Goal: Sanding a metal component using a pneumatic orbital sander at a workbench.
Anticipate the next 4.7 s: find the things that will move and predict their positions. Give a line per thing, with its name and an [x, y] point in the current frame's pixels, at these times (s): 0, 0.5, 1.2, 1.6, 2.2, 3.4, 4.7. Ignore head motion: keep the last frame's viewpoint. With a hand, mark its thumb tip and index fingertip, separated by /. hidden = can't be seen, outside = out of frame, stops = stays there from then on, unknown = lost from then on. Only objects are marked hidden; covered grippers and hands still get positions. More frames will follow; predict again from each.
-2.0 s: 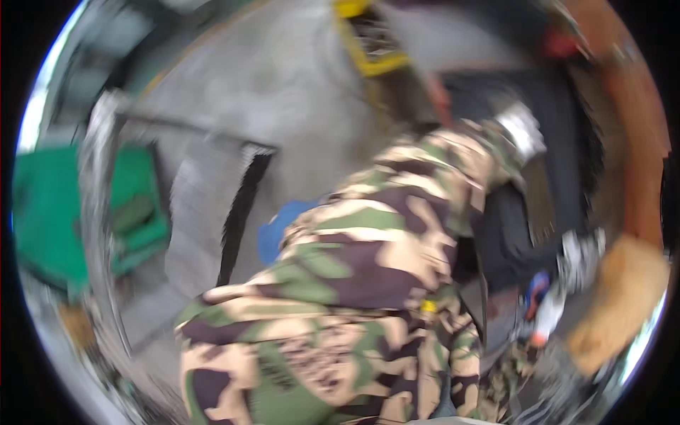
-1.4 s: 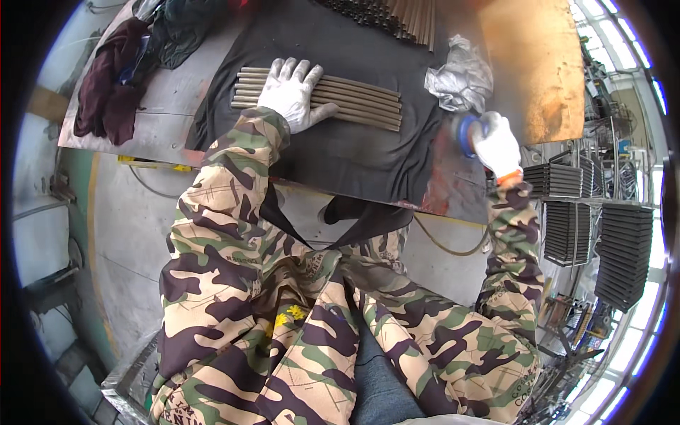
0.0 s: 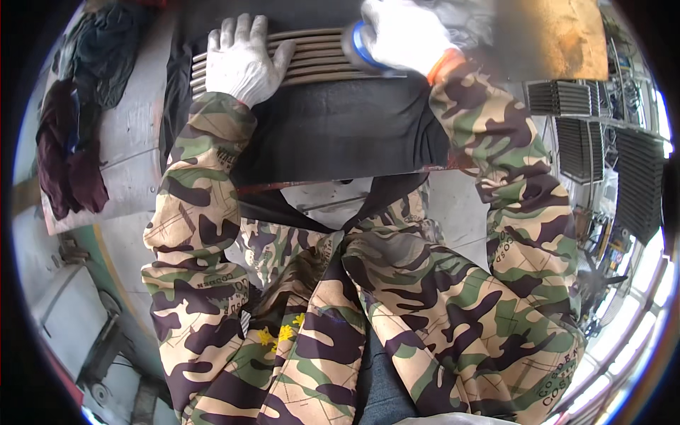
blue pneumatic orbital sander: [368, 45] [366, 65] [364, 56] [366, 77] [364, 72] [361, 55] [371, 56]
bunch of metal tubes: [300, 57] [305, 67] [297, 73] [296, 81] [291, 87] [288, 76] [293, 76]
left hand: [287, 44]/[262, 17] [298, 59]/[278, 26] [281, 61]/[258, 32] [281, 73]/[259, 43] [285, 79]/[263, 47] [284, 51]/[252, 26] [284, 53]/[253, 27]
right hand: [368, 30]/[375, 18] [371, 50]/[378, 41] [367, 38]/[373, 30] [370, 67]/[368, 51] [369, 60]/[366, 45] [358, 42]/[364, 26] [369, 36]/[377, 25]

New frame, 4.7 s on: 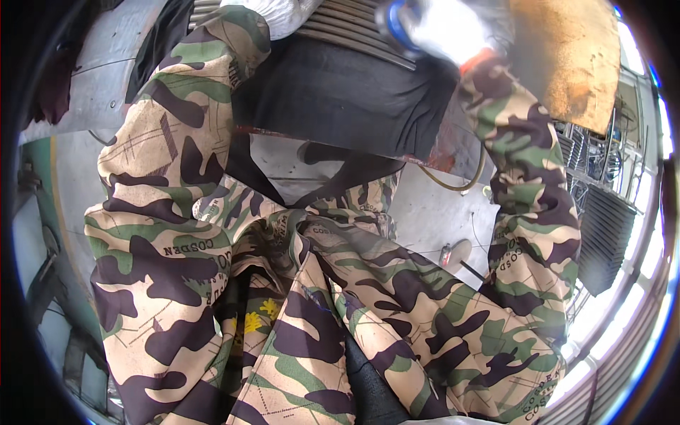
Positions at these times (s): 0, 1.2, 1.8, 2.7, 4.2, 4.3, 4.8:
blue pneumatic orbital sander: [402, 23] [371, 34] [365, 32] [368, 16] [377, 26] [382, 26] [407, 22]
right hand: [408, 4]/outside [381, 15]/[390, 5] [374, 16]/[384, 6] outside [392, 0]/outside [396, 5]/outside [419, 11]/[427, 7]

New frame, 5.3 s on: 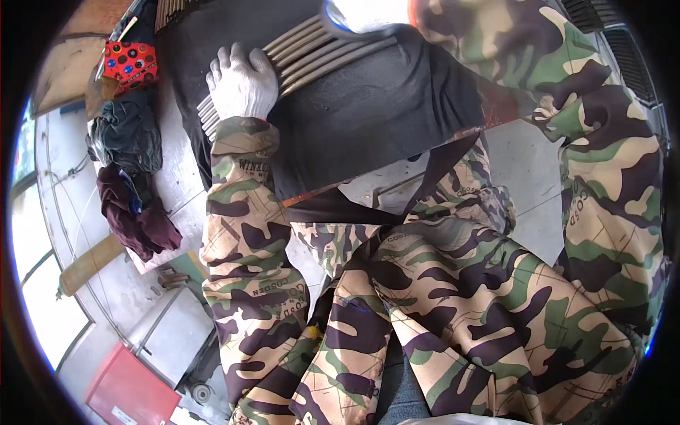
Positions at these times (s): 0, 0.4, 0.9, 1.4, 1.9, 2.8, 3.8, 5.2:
blue pneumatic orbital sander: [344, 15] [342, 31] [340, 38] [317, 39] [328, 57] [339, 42] [327, 56] [314, 48]
bunch of metal tubes: [294, 62] [296, 71] [300, 77] [299, 77] [301, 75] [302, 79] [304, 83] [294, 75]
left hand: [256, 50]/[239, 43] [267, 67]/[252, 60] [276, 66]/[251, 53] [278, 65]/[254, 52] [277, 60]/[255, 47] [277, 68]/[268, 58] [290, 78]/[270, 58] [266, 56]/[238, 50]
right hand: [338, 2]/outside [340, 19]/[335, 6] [334, 20]/[335, 9] [311, 28]/[310, 16] [320, 41]/[320, 28] [332, 25]/[330, 13] [319, 43]/[320, 29] [307, 39]/[299, 23]

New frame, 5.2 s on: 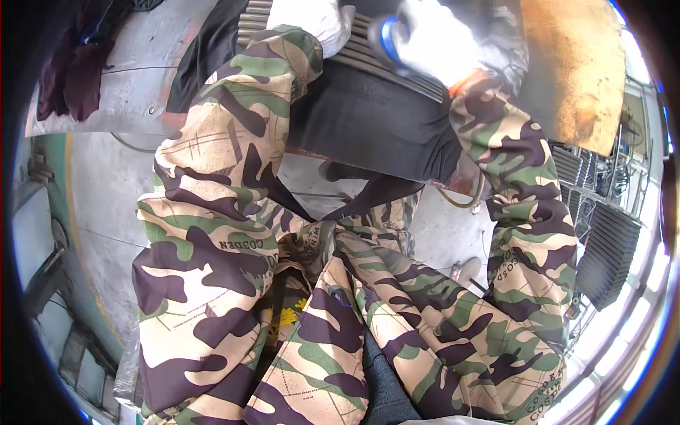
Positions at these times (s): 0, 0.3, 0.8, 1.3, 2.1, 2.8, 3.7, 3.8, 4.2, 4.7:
blue pneumatic orbital sander: [392, 39] [394, 40] [391, 51] [395, 48] [420, 53] [424, 55] [412, 61] [418, 50] [413, 44] [393, 39]
bunch of metal tubes: [345, 38] [345, 40] [343, 38] [346, 35] [355, 36] [351, 37] [347, 52] stops
left hand: [348, 5]/outside [353, 1]/outside [350, 5]/outside outside outside [332, 10]/outside [332, 27]/[331, 5] [335, 21]/outside [336, 27]/[336, 0] [336, 30]/[337, 6]
right hand: [399, 30]/[405, 16] [400, 31]/[407, 19] [398, 34]/[406, 24] [404, 28]/[414, 22] [431, 40]/[441, 34] [435, 42]/[443, 38] [422, 48]/[427, 40] [425, 40]/[430, 33] [419, 27]/[424, 20] [396, 22]/[404, 16]

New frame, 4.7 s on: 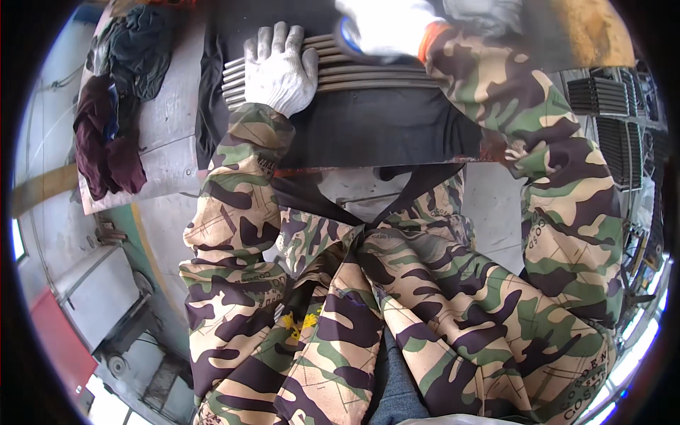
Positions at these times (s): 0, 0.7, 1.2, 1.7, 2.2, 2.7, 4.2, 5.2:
blue pneumatic orbital sander: [359, 37] [374, 30] [374, 41] [368, 51] [346, 55] [338, 52] [366, 71] [349, 62]
left hand: [310, 51]/[300, 29] [310, 44]/[308, 32] [312, 41]/[300, 18] [285, 45]/[266, 29] [288, 39]/[262, 24] [289, 35]/[263, 21] [288, 52]/[263, 34] [289, 59]/[266, 38]
right hand: [351, 21]/[358, 10] [371, 16]/[373, 5] [372, 29]/[376, 16] [363, 39]/[362, 23] [345, 42]/[340, 25] [331, 36]/[334, 23] [366, 48]/[370, 37] [345, 39]/[351, 28]

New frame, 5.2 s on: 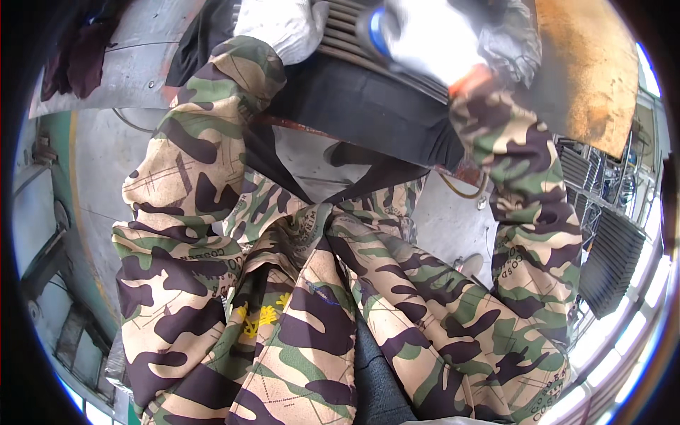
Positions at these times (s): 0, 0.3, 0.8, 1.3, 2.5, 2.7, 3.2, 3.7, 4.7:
blue pneumatic orbital sander: [381, 33] [385, 41] [411, 29] [412, 62] [403, 45] [403, 27] [383, 36] [405, 18] [396, 19]
left hand: [319, 2]/outside [317, 2]/outside outside [306, 3]/outside [307, 12]/outside [306, 8]/outside [313, 2]/outside [315, 4]/outside outside
right hand: [393, 10]/[402, 4] [399, 18]/[409, 12] [421, 17]/[429, 10] [426, 49]/[435, 42] [417, 30]/[423, 23] [411, 13]/[415, 6] [395, 19]/[398, 11] [411, 2]/outside [405, 4]/outside

